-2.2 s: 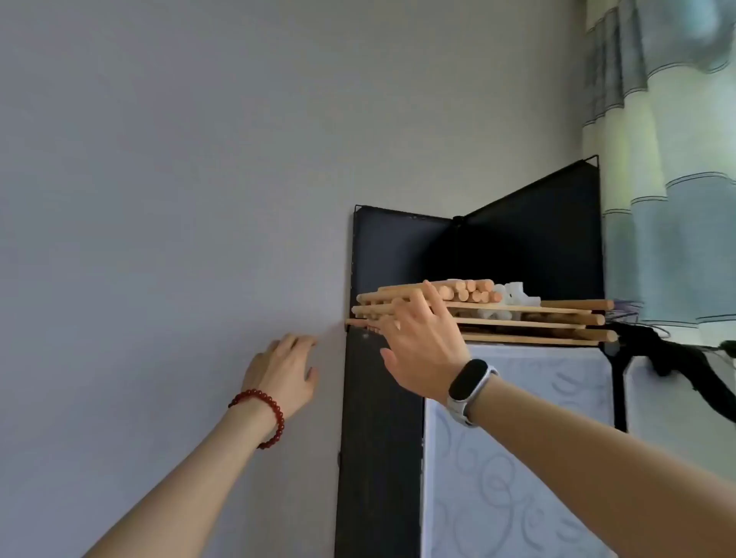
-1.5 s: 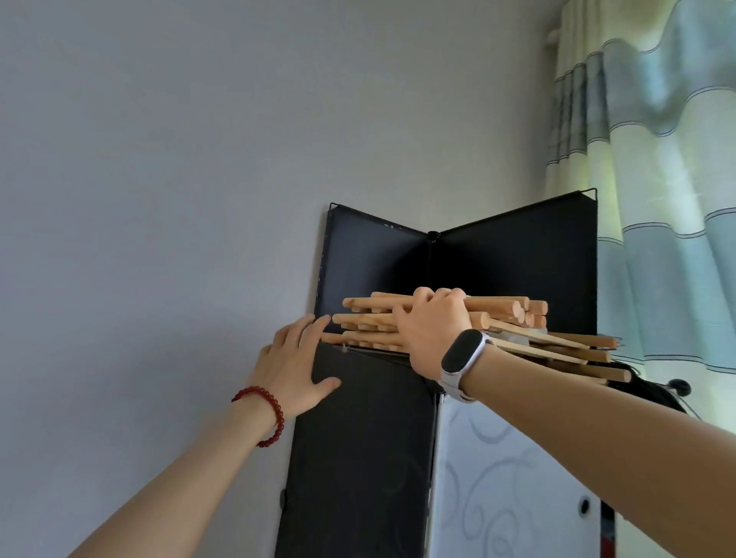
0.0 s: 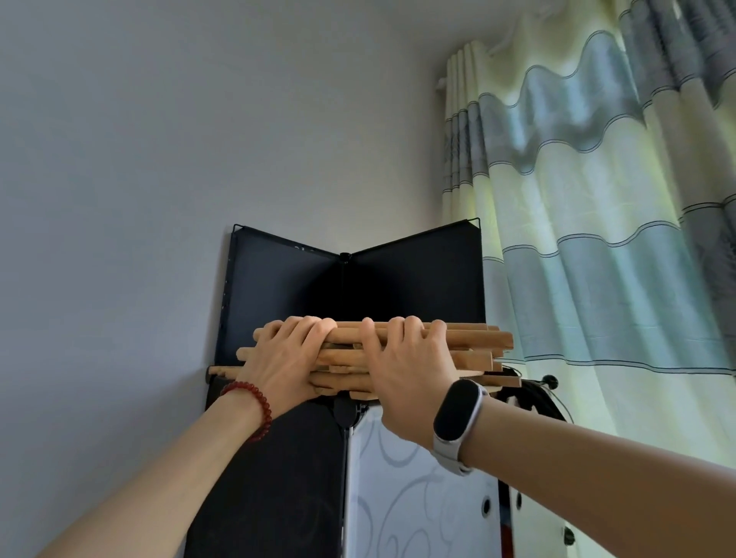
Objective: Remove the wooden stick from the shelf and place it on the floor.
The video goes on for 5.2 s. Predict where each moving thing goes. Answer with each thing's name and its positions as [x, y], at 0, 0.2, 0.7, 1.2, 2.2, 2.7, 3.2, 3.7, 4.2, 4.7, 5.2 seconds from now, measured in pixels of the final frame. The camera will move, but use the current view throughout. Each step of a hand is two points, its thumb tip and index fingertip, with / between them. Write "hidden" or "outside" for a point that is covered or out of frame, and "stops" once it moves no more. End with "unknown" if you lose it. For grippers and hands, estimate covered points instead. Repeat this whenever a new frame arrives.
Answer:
slatted wooden panel: [379, 339] [393, 322] [436, 348] [436, 336] [432, 333] [515, 311] outside hidden hidden hidden hidden
stack of two slatted wooden panels: [362, 370] [373, 353] [417, 380] [416, 373] [407, 375] [481, 365] outside hidden hidden hidden hidden
bundle of short wooden sticks: [385, 327] [395, 326] [424, 323] [425, 320] [427, 317] [516, 288] outside hidden hidden hidden hidden
bunch of white plastic connectors: hidden hidden [440, 317] [437, 315] [435, 310] [501, 276] outside hidden hidden hidden hidden
left hand: [329, 392]/[332, 331] [348, 367]/[350, 308] [392, 377]/[404, 304] [369, 404]/[389, 321] [362, 401]/[371, 312] [413, 386]/[438, 276] unknown
right hand: [379, 378]/[365, 307] [411, 358]/[390, 291] [472, 431]/[447, 316] [462, 394]/[458, 311] [467, 397]/[447, 322] [566, 384]/[551, 295] unknown

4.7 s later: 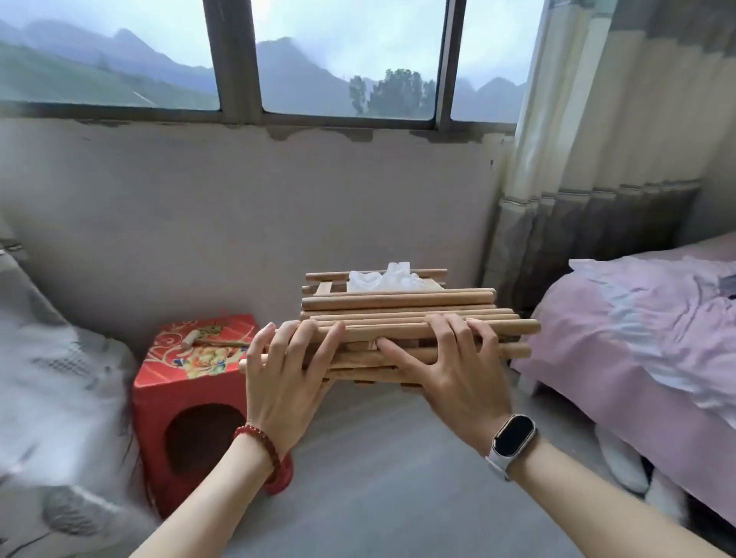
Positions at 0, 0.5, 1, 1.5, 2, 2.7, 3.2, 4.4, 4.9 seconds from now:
slatted wooden panel: [385, 315] [383, 487] [378, 531] [377, 528] [366, 519] [366, 519] hidden hidden hidden
stack of two slatted wooden panels: [374, 366] [375, 520] [375, 550] [374, 542] [365, 530] [365, 530] hidden hidden hidden
bundle of short wooden sticks: [403, 312] [390, 522] [382, 557] [381, 552] [375, 537] [375, 537] hidden hidden hidden
short wooden stick: [400, 297] [387, 466] [387, 497] [402, 491] [399, 487] hidden hidden hidden hidden
bunch of white plastic connectors: [391, 280] [382, 460] [377, 489] [374, 486] [365, 487] hidden hidden hidden hidden
left hand: [330, 354]/[333, 315] [353, 520]/[352, 495] outside/[352, 551] outside outside outside unknown
right hand: [423, 350]/[388, 323] [403, 520]/[381, 500] outside/[378, 557] outside outside outside unknown

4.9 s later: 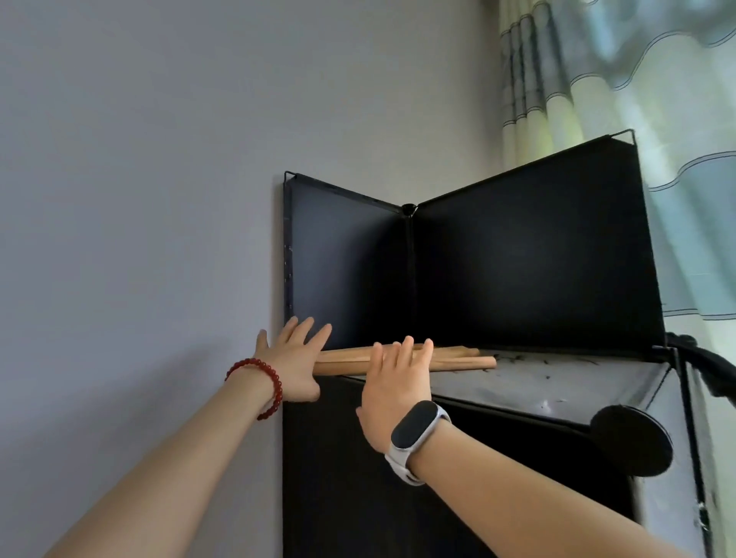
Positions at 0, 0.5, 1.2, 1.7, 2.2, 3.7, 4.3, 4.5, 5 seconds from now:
bundle of long wooden sticks: [397, 360] [400, 356] [379, 305] [226, 293] [208, 333] hidden hidden hidden hidden
left hand: [307, 387]/[328, 322] [358, 375]/[364, 360] [337, 347]/[330, 339] [182, 350]/[176, 332] [158, 404]/[157, 388] unknown
right hand: [362, 394]/[377, 333] [355, 407]/[389, 350] [352, 383]/[383, 333] [295, 368]/[299, 344] [290, 354]/[292, 357] unknown

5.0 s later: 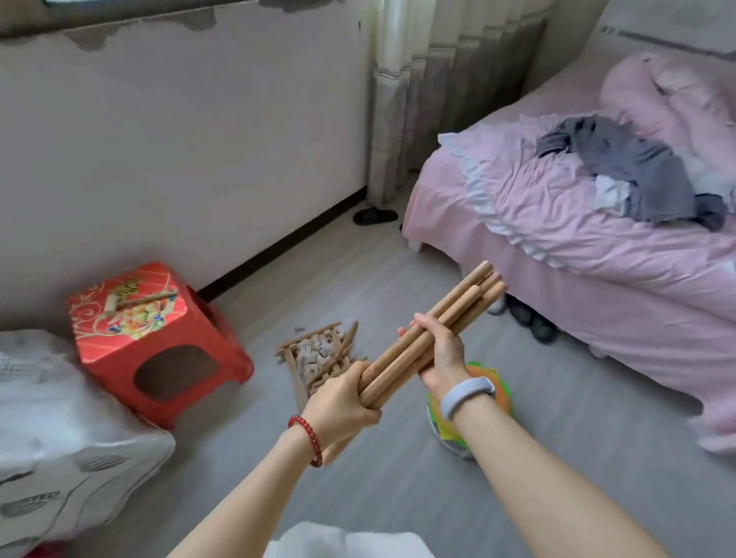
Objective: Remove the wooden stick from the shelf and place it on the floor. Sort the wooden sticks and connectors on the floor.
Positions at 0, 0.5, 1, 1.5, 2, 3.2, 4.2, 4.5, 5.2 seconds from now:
short wooden stick: [347, 343] [347, 343] [347, 343] [347, 343] [347, 343] [347, 343] [347, 343] [347, 343] [364, 348]
bundle of long wooden sticks: [412, 354] [417, 278] [356, 240] [354, 237] [341, 285] [367, 285] [384, 286] stops
left hand: [379, 412]/[379, 380] [404, 302]/[394, 275] [349, 261]/[340, 248] [362, 243]/[348, 237] [350, 292]/[342, 279] [345, 322]/[340, 318] [359, 325]/[356, 325] [359, 362]/[342, 349] [357, 393]/[350, 360]
right hand: [409, 320]/[417, 323] [413, 253]/[423, 258] [372, 185]/[371, 195] [351, 193]/[353, 201] [355, 275]/[341, 271] [372, 292]/[373, 283] [365, 303]/[359, 297] [349, 335]/[342, 335] [357, 350]/[359, 349]

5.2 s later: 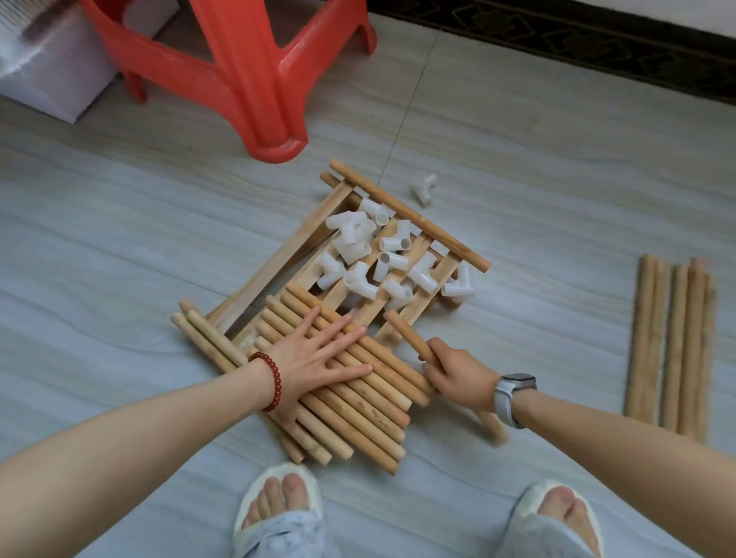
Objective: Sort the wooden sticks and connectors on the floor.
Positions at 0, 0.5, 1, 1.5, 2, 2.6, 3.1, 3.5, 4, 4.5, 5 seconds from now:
bundle of short wooden sticks: [343, 374] [343, 373] [336, 371] [348, 333] [173, 348] [150, 426] [112, 386] stops
short wooden stick: [445, 375] [444, 386] [433, 396] [455, 345] [225, 338] [145, 405] [145, 405] hidden hidden hidden hidden
bunch of white plastic connectors: [379, 253] [379, 253] [379, 253] [379, 253] [379, 253] [379, 253] [362, 254] [381, 250] [371, 249] [293, 241] [227, 232]
left hand: [301, 416]/[377, 356] [312, 415]/[384, 342] [329, 379]/[384, 346] [347, 341]/[373, 292] [166, 347]/[133, 319] [127, 412]/[62, 405] [342, 317]/[325, 245] [387, 281]/[382, 231] [368, 263]/[367, 219] [247, 236]/[228, 209] [201, 229]/[195, 207]
right hand: [424, 362]/[429, 363] [414, 362]/[413, 365] [414, 357]/[412, 366] [435, 301]/[419, 309] [196, 331]/[174, 299] [172, 375]/[159, 372] [369, 271]/[378, 224] [381, 301]/[391, 245] [386, 279]/[382, 239] [337, 232]/[328, 226] [253, 225]/[241, 211]

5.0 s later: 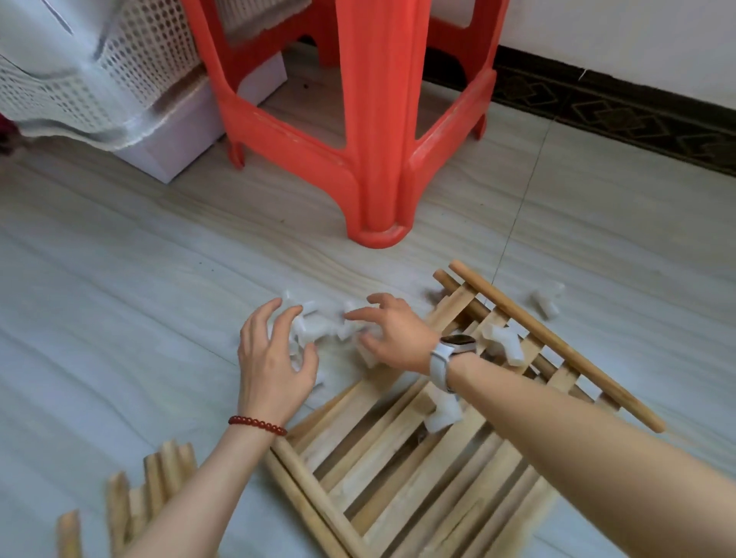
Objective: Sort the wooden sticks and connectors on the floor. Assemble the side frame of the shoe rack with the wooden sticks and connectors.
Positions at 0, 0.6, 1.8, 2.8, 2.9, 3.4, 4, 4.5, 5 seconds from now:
slatted wooden panel: [443, 443] [443, 443] [443, 443] [449, 429] [451, 430] [388, 371] [424, 391] hidden hidden
stack of two slatted wooden panels: [423, 449] [423, 449] [423, 449] [435, 437] [436, 441] [368, 383] [372, 408] stops
white plastic connector: [549, 300] [549, 300] [549, 300] [548, 294] [537, 289] [503, 275] [599, 303] hidden hidden
left hand: [310, 340]/[302, 307] [481, 402]/[463, 416] [515, 414]/[538, 394] [466, 398]/[432, 349] [458, 387]/[429, 352] [394, 325]/[409, 286] [394, 343]/[441, 259] unknown
right hand: [361, 331]/[346, 310] [496, 325]/[496, 316] [659, 465]/[662, 446] [552, 292]/[545, 291] [539, 284]/[530, 278] [489, 266]/[493, 258] [557, 299]/[578, 277] unknown

